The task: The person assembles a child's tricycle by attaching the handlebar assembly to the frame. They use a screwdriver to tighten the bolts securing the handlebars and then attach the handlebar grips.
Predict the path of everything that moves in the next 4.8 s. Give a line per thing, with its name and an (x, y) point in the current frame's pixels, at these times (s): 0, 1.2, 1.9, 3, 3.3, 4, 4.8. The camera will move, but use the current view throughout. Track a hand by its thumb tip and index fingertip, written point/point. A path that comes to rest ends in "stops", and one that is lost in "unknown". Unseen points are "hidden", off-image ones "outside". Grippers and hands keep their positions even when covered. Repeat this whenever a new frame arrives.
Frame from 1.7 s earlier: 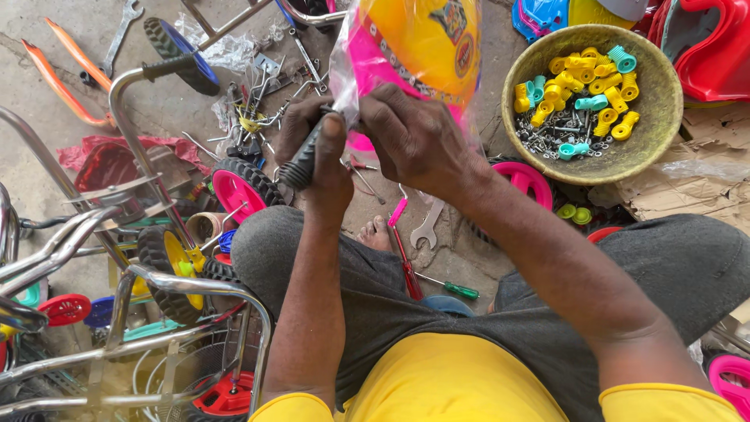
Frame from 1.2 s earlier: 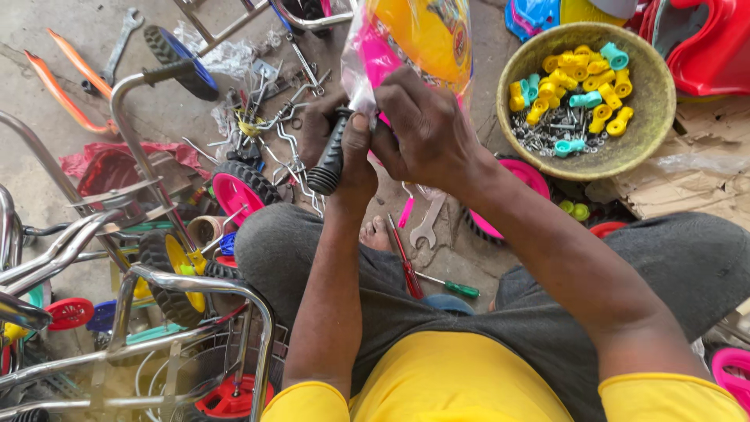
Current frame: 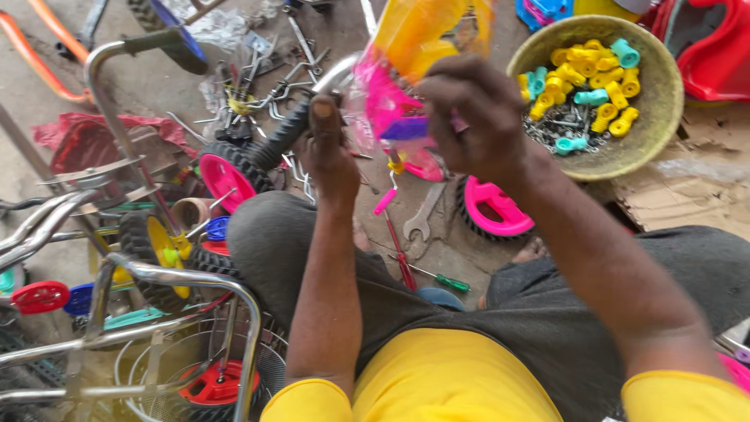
chrome tricycle frame with handlebar and pink wheels: (328, 84) (352, 56) (401, 82) (488, 72) (503, 58) (489, 47) (481, 86)
pink and yellow front panel in plastic wrap: (416, 70) (432, 75) (451, 79) (531, 63) (574, 26) (565, 26) (564, 21)
left hand: (327, 111)/(340, 104) (408, 125)/(404, 119) (437, 130)/(428, 133) (486, 101)/(500, 88) (499, 83)/(519, 79) (482, 81)/(503, 74) (468, 87)/(489, 80)
right hand: (433, 95)/(428, 88) (433, 199)/(431, 189) (429, 135)/(448, 122) (506, 104)/(526, 101) (546, 86)/(560, 88) (533, 82)/(543, 84) (558, 80)/(572, 75)

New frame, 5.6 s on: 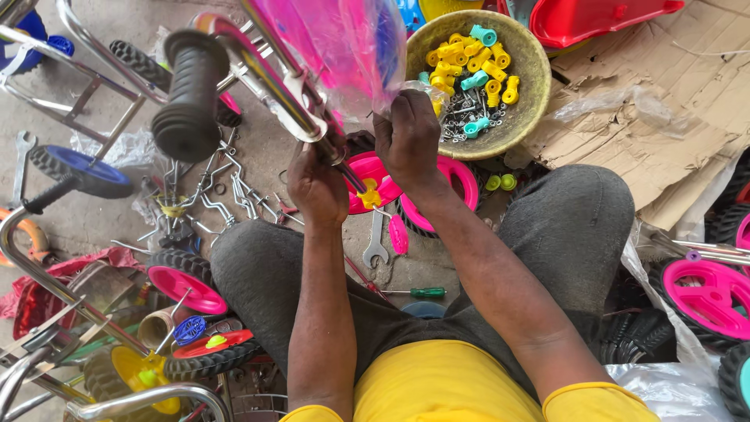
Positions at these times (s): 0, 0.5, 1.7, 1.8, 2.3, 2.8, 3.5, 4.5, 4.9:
chrome tricycle frame with handlebar and pink wheels: (307, 120) (315, 113) (317, 122) (316, 121) (320, 112) (325, 107) (324, 107) (315, 125) (303, 117)
pink and yellow front panel in plastic wrap: (340, 49) (348, 52) (349, 91) (351, 96) (357, 100) (362, 90) (363, 86) (373, 50) (339, 57)
left hand: (305, 146)/(319, 119) (335, 143)/(334, 123) (350, 135)/(347, 126) (351, 135)/(348, 126) (354, 129)/(349, 120) (361, 130)/(355, 118) (358, 129)/(355, 118) (322, 148)/(333, 135) (312, 148)/(324, 134)
right hand: (380, 106)/(389, 98) (365, 123)/(382, 121) (341, 144)/(350, 134) (342, 143)/(351, 135) (362, 132)/(369, 130) (361, 133)/(372, 126) (358, 133)/(367, 124) (395, 107)/(400, 95) (363, 124)/(374, 125)

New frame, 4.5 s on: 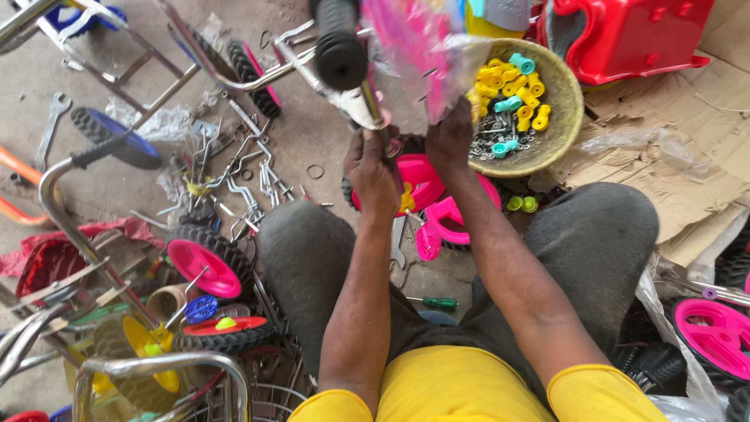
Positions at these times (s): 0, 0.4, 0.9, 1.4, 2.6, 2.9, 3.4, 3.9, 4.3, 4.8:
chrome tricycle frame with handlebar and pink wheels: (363, 108) (354, 99) (365, 91) (360, 133) (342, 132) (345, 133) (345, 134) (343, 144) (335, 142) (359, 127)
pink and yellow front panel in plastic wrap: (422, 47) (399, 44) (406, 48) (430, 48) (409, 70) (409, 69) (409, 68) (395, 96) (378, 108) (400, 82)
left hand: (367, 131)/(379, 119) (358, 129)/(369, 118) (372, 117)/(387, 107) (379, 159)/(384, 155) (383, 118)/(378, 113) (388, 114)/(386, 111) (380, 122)/(382, 113) (359, 184)/(341, 176) (357, 175)/(359, 170) (363, 150)/(378, 144)
right hand: (435, 103)/(441, 92) (412, 110)/(421, 113) (408, 101)/(418, 100) (475, 94)/(475, 98) (441, 125)/(446, 115) (440, 123)/(445, 113) (440, 125)/(445, 114) (401, 165)/(408, 154) (386, 171)/(392, 156) (400, 133)/(403, 129)

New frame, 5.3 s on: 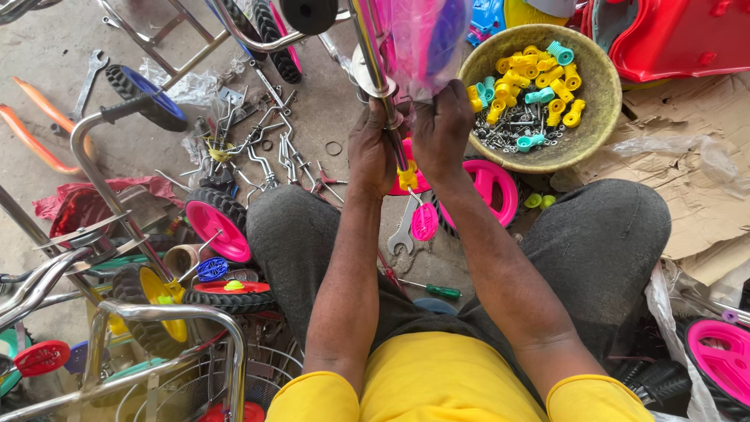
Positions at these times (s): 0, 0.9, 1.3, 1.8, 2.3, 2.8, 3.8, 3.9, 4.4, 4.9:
chrome tricycle frame with handlebar and pink wheels: (375, 80) (392, 81) (393, 79) (393, 77) (391, 85) (393, 87) (388, 86) (386, 83) (395, 76) (458, 39)
pink and yellow front panel in plastic wrap: (428, 41) (449, 44) (449, 38) (451, 37) (451, 42) (447, 57) (436, 74) (433, 70) (436, 77) (503, 13)
left hand: (374, 101)/(395, 92) (391, 105)/(412, 96) (394, 104)/(413, 95) (393, 106)/(410, 97) (392, 107)/(411, 100) (391, 108)/(409, 97) (393, 110)/(412, 95) (393, 106)/(410, 92) (403, 118)/(414, 127) (472, 72)/(505, 86)
right hand: (419, 87)/(426, 88) (430, 85)/(435, 78) (430, 81)/(436, 71) (429, 85)/(435, 73) (433, 82)/(438, 75) (430, 86)/(434, 80) (416, 95)/(423, 93) (411, 100)/(422, 98) (415, 103)/(426, 99) (495, 64)/(503, 58)

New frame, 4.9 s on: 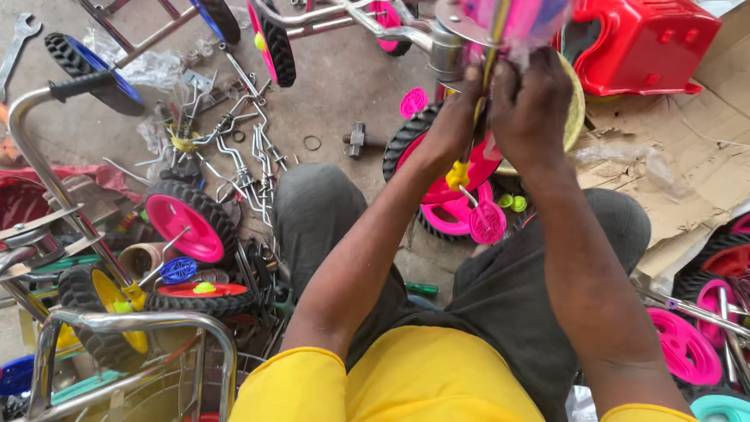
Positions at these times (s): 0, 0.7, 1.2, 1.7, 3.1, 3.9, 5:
chrome tricycle frame with handlebar and pink wheels: (459, 41) (465, 63) (477, 53) (475, 58) (470, 66) (465, 70) (343, 30)
pink and yellow front panel in plastic wrap: (516, 21) (563, 36) (574, 43) (573, 45) (555, 48) (543, 40) (408, 3)
left hand: (472, 76)/(501, 92) (477, 89)/(473, 129) (493, 75)/(494, 115) (495, 80)/(489, 125) (485, 87)/(493, 109) (478, 107)/(486, 116) (390, 115)/(334, 84)
right hand: (503, 70)/(511, 65) (490, 85)/(491, 98) (520, 75)/(516, 94) (522, 81)/(515, 97) (500, 90)/(501, 94) (474, 78)/(481, 87) (352, 69)/(377, 49)

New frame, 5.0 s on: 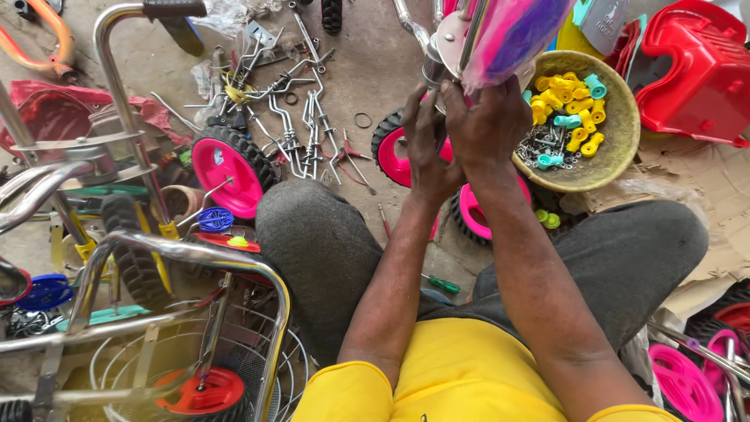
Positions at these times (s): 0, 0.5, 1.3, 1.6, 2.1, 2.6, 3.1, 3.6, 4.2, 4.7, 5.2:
chrome tricycle frame with handlebar and pink wheels: (451, 49) (393, 114) (404, 159) (412, 143) (404, 134) (406, 133) (403, 133) (399, 135) (398, 135) (393, 151) (388, 143)
pink and yellow front panel in plastic wrap: (516, 38) (437, 44) (402, 117) (415, 102) (377, 50) (367, 52) (377, 65) (372, 69) (371, 68) (345, 66) (342, 61)
red screwdriver: (386, 225) (386, 225) (386, 225) (379, 253) (419, 227) (467, 122) (484, 104) (486, 101) (481, 100) (463, 127) (453, 122)
left hand: (472, 132)/(430, 95) (421, 106)/(391, 78) (386, 96)/(363, 92) (389, 85)/(363, 83) (378, 77)/(359, 83) (375, 77)/(362, 72) (378, 77)/(362, 72) (375, 79)/(353, 74) (371, 80)/(359, 75) (355, 99)/(330, 91) (356, 101)/(352, 99)
right hand: (446, 84)/(475, 71) (412, 125)/(419, 100) (425, 119)/(419, 105) (392, 258)/(399, 255) (445, 233)/(440, 229) (497, 148)/(494, 116) (503, 130)/(504, 99) (506, 125)/(507, 96) (499, 123)/(498, 96) (489, 120)/(478, 128) (484, 144)/(468, 120)

